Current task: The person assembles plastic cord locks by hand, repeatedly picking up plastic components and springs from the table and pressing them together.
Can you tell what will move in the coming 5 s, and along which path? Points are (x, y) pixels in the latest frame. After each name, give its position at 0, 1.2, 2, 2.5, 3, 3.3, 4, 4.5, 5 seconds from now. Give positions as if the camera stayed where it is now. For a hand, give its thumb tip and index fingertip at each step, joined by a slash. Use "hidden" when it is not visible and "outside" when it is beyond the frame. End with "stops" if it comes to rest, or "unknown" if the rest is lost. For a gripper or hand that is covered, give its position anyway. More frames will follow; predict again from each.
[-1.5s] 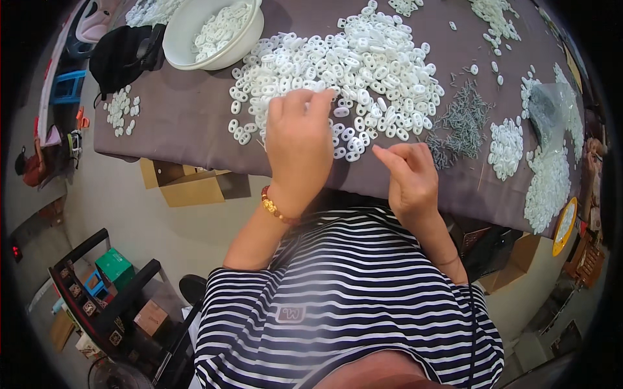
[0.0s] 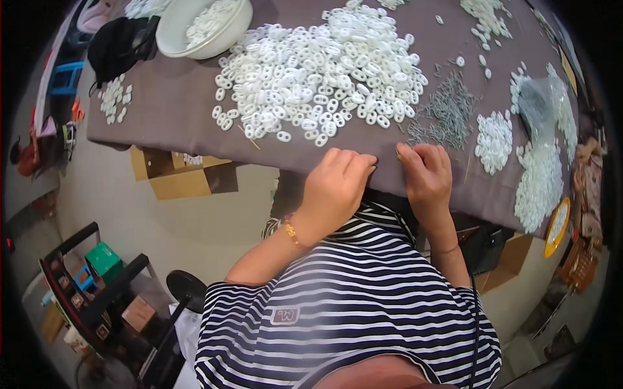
small white plastic cord lock plunger: hidden hidden (399, 145) (386, 153) (374, 161) (374, 163) (371, 160) stops
left hand: (368, 170)/(371, 162) (390, 157)/(391, 149) (398, 144)/(396, 156) (388, 146)/(385, 149) (376, 163)/(377, 155) (372, 165)/(376, 159) (370, 161)/(371, 153) (369, 159)/(370, 151) (369, 155)/(370, 148)
right hand: (406, 162)/(401, 147) (402, 157)/(407, 152) (405, 159)/(403, 152) (414, 156)/(413, 151) (412, 176)/(414, 157) (407, 179)/(408, 159) (404, 170)/(405, 151) (402, 169)/(398, 155) (398, 162)/(401, 155)

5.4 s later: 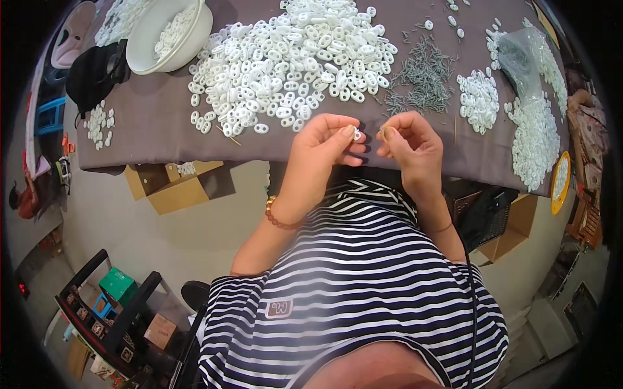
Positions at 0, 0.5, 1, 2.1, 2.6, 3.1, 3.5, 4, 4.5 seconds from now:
small white plastic cord lock plunger: (356, 134) (358, 138) (357, 136) (361, 140) (361, 144) (358, 142) (359, 141) (350, 132) (337, 126)
small metal spring: (380, 130) (365, 128) (361, 132) (365, 137) (364, 138) (362, 138) (365, 138) (356, 130) (343, 123)
left hand: (349, 129)/(355, 124) (354, 132)/(358, 126) (351, 134)/(353, 127) (355, 135)/(355, 134) (355, 137)/(356, 132) (355, 138)/(353, 134) (354, 137)/(354, 132) (345, 131)/(346, 128) (329, 122)/(334, 122)
right hand: (385, 130)/(384, 128) (372, 132)/(370, 121) (366, 136)/(362, 121) (369, 139)/(367, 132) (368, 135)/(362, 136) (368, 139)/(365, 140) (369, 135)/(364, 136) (368, 119)/(367, 117) (361, 96)/(367, 90)

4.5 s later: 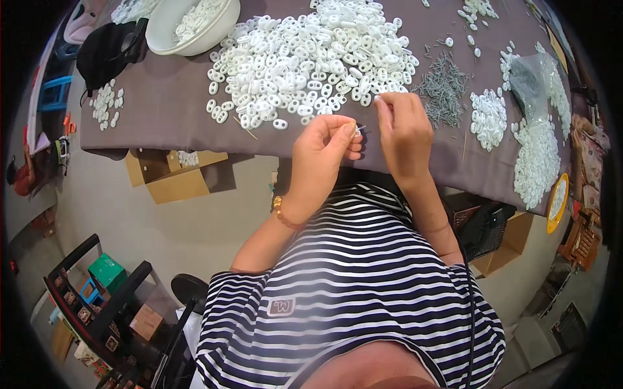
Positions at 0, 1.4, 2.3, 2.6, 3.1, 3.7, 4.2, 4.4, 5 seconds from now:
small white plastic cord lock plunger: (355, 130) (365, 135) (371, 132) (371, 132) hidden hidden hidden hidden hidden
white oval cord lock housing: (377, 99) (380, 128) (373, 126) (372, 124) (374, 125) (373, 126) (373, 127) (374, 130) (371, 131)
left hand: (349, 125)/(351, 126) (363, 129)/(361, 128) (361, 126)/(364, 122) (362, 127)/(367, 115) (364, 130)/(370, 116) (362, 132)/(362, 114) (363, 134)/(365, 117) stops
right hand: (380, 104)/(387, 98) (387, 130)/(379, 121) (381, 124)/(374, 118) (371, 141)/(374, 116) (375, 137)/(378, 115) (380, 127)/(375, 120) (372, 140)/(374, 123) stops

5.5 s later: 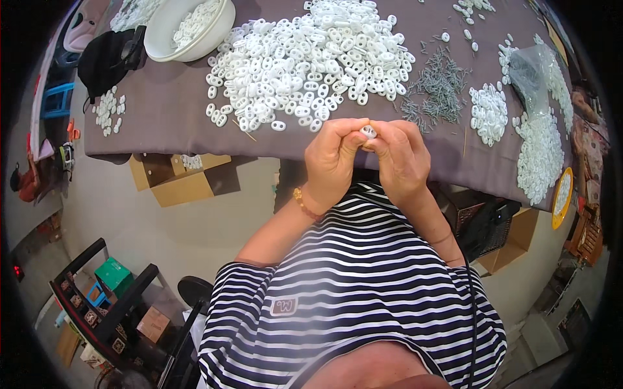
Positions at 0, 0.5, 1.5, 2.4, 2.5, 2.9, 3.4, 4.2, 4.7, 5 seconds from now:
left hand: (363, 134)/(361, 122) (356, 127)/(362, 117) (359, 132)/(362, 122) (185, 37)/(178, 29) (213, 45)/(205, 34) (334, 103)/(327, 95) (334, 103)/(329, 94) (351, 97)/(345, 89) (365, 124)/(369, 116) (363, 123)/(367, 116)
right hand: (370, 141)/(375, 124) (370, 133)/(373, 113) (369, 140)/(369, 123) (373, 141)/(367, 126) (375, 141)/(370, 125) (363, 140)/(357, 119) (380, 121)/(372, 102) (385, 123)/(378, 103) (378, 130)/(376, 124) (377, 136)/(377, 117)

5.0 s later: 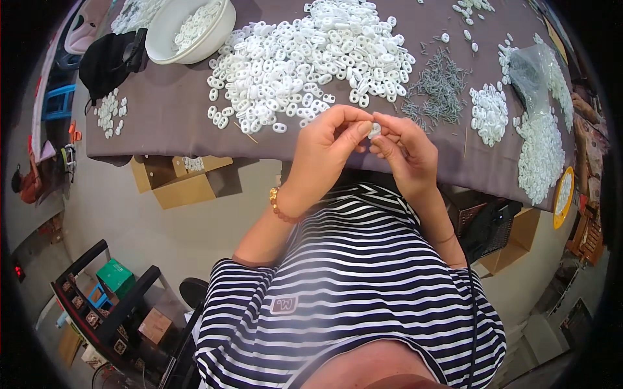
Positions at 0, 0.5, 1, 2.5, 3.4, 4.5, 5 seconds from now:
white oval cord lock: (374, 130) (372, 135) (370, 134) (367, 129) (221, 89) hidden hidden
left hand: (364, 125)/(368, 118) (363, 137)/(369, 124) (360, 131)/(365, 122) (357, 128)/(361, 120) (235, 62)/(228, 57) (329, 102)/(325, 94) (358, 129)/(356, 119)
right hand: (377, 138)/(378, 118) (372, 146)/(376, 129) (367, 143)/(372, 128) (368, 139)/(372, 122) (374, 136)/(369, 111) (410, 131)/(413, 114) (397, 135)/(394, 119)

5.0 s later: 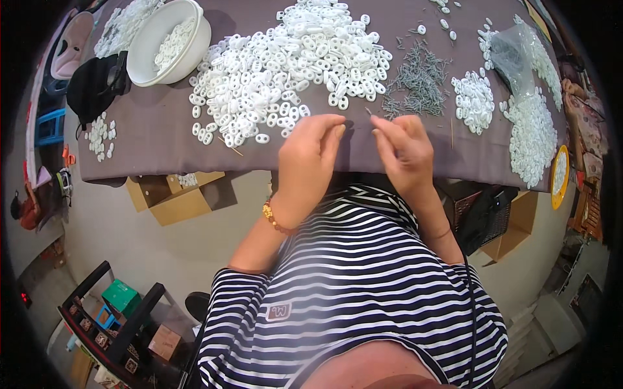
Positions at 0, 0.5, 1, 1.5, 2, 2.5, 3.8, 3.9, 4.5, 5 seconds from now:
small white plastic cord lock plunger: hidden hidden (350, 134) (352, 134) (357, 134) (358, 134) (357, 135) (358, 135) (336, 138) (328, 138)
small metal spring: hidden hidden hidden (378, 127) (370, 136) (364, 137) (362, 139) (363, 138) (343, 137) (335, 136)
left hand: (341, 132)/(338, 122) (351, 138)/(351, 136) (347, 132)/(350, 130) (348, 134)/(353, 131) (351, 135)/(356, 129) (354, 140)/(355, 130) (352, 136)/(358, 134) (353, 137)/(357, 132) (335, 142)/(339, 131) (329, 141)/(330, 132)
right hand: (381, 133)/(377, 118) (396, 121)/(398, 111) (395, 133)/(398, 122) (385, 129)/(389, 126) (375, 141)/(375, 135) (369, 145)/(368, 135) (366, 143)/(367, 124) (369, 143)/(368, 128) (357, 105)/(355, 94) (355, 106)/(351, 96)

